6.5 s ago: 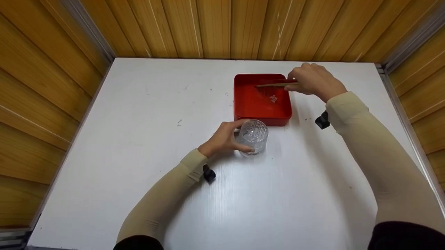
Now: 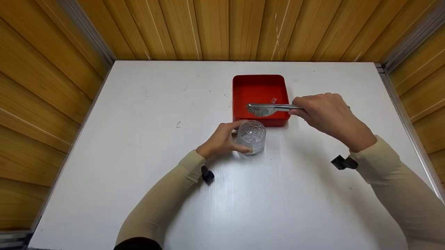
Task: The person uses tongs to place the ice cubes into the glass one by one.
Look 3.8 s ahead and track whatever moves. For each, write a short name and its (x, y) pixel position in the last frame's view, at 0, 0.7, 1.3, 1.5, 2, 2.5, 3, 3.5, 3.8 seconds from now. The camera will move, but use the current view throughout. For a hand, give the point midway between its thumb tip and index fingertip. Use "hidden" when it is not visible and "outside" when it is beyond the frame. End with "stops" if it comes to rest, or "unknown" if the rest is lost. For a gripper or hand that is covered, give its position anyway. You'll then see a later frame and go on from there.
metal tongs: (283, 108) (277, 117) (275, 120) (275, 121) (275, 120) (275, 120) (275, 118) (278, 103) (279, 95)
right hand: (298, 116) (290, 124) (289, 127) (289, 128) (289, 128) (288, 128) (288, 125) (291, 111) (292, 103)

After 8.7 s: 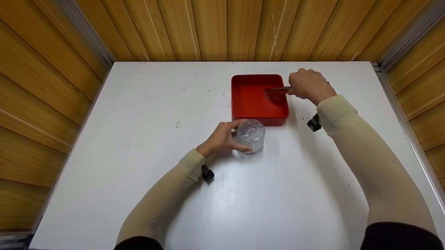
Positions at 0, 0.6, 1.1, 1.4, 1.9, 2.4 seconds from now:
metal tongs: (292, 88) (292, 88) (292, 88) (291, 90) (289, 95) (286, 102)
right hand: (295, 96) (295, 95) (298, 96) (297, 98) (298, 103) (297, 111)

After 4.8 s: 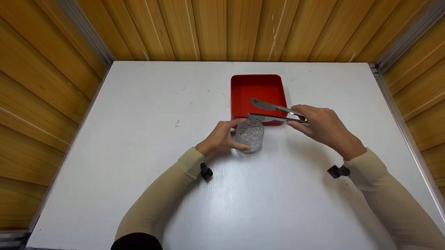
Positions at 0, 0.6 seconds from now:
metal tongs: (283, 115) (295, 96)
right hand: (294, 122) (306, 105)

